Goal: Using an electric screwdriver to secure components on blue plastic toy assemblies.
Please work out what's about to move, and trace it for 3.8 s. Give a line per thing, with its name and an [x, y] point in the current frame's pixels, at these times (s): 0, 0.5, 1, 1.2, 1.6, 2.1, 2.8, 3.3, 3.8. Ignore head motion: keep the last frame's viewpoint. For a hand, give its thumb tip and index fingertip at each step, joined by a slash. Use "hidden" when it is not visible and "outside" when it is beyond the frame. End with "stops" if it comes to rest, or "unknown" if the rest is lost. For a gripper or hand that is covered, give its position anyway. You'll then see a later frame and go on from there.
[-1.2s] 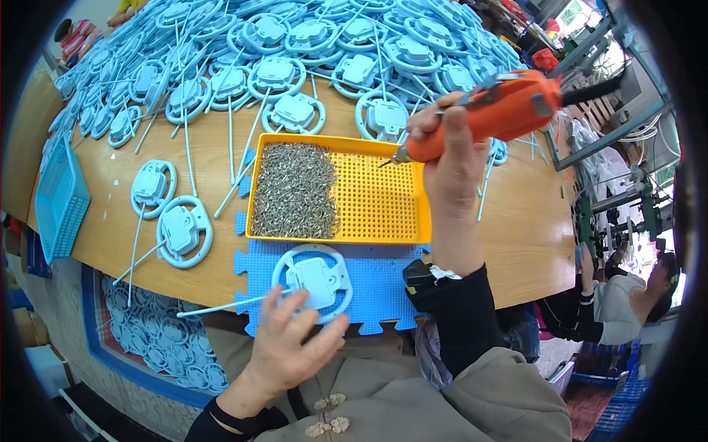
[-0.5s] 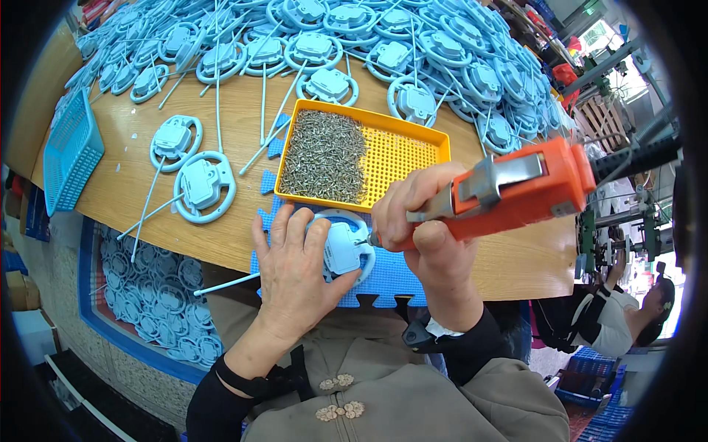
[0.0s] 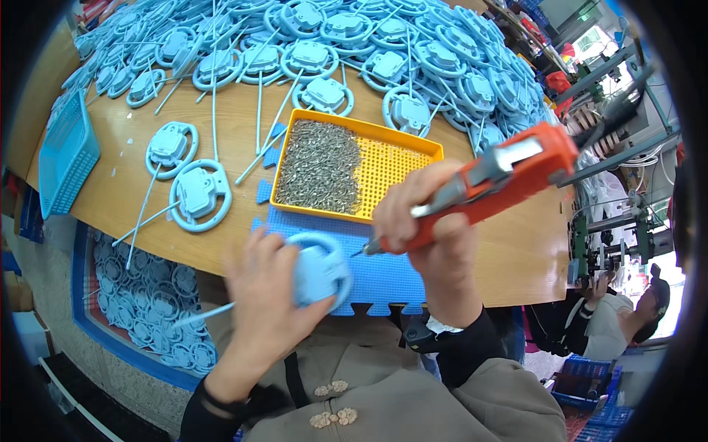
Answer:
orange electric screwdriver: [487, 186] [490, 113] [488, 114] [508, 114] [502, 214] [481, 204] [489, 106] [485, 110] [509, 199]
blue toy steering wheel with rod: [200, 196] [200, 195] [213, 217] [327, 261] [335, 258] [333, 257] hidden hidden hidden
blue toy steering wheel with rod: [171, 149] [171, 149] [171, 149] [171, 149] [171, 149] [171, 149] [171, 149] [199, 193] [339, 266]
left hand: [317, 296]/[296, 248] [200, 228]/[185, 172] [215, 245]/[195, 198] [327, 290]/[310, 240] [346, 281]/[333, 233] [348, 279]/[331, 232] [173, 184]/[151, 144] [204, 207]/[182, 170] [343, 287]/[340, 236]
right hand: [453, 226]/[415, 191] [459, 100]/[452, 107] [454, 98]/[449, 106] [488, 102]/[471, 100] [460, 247]/[423, 199] [369, 257]/[377, 206] [452, 97]/[450, 100] [455, 99]/[452, 101] [469, 230]/[433, 189]

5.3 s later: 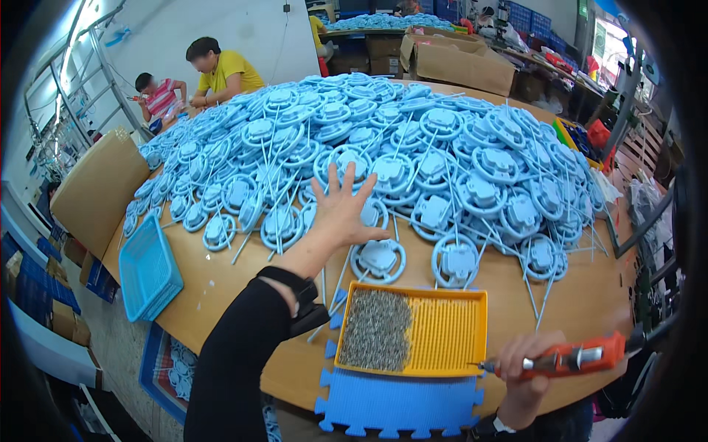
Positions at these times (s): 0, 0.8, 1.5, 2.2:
orange electric screwdriver: [564, 359] [565, 345] [572, 345] [571, 339]
blue toy steering wheel with rod: [366, 215] [272, 285] hidden hidden
blue toy steering wheel with rod: hidden [367, 192] [404, 237] [359, 247]
left hand: [381, 234]/[373, 176] [296, 282]/[295, 248] [423, 230]/[426, 193] [313, 249]/[307, 214]
right hand: [540, 389]/[534, 349] [550, 370]/[543, 333] [546, 363]/[542, 333] [542, 365]/[537, 326]

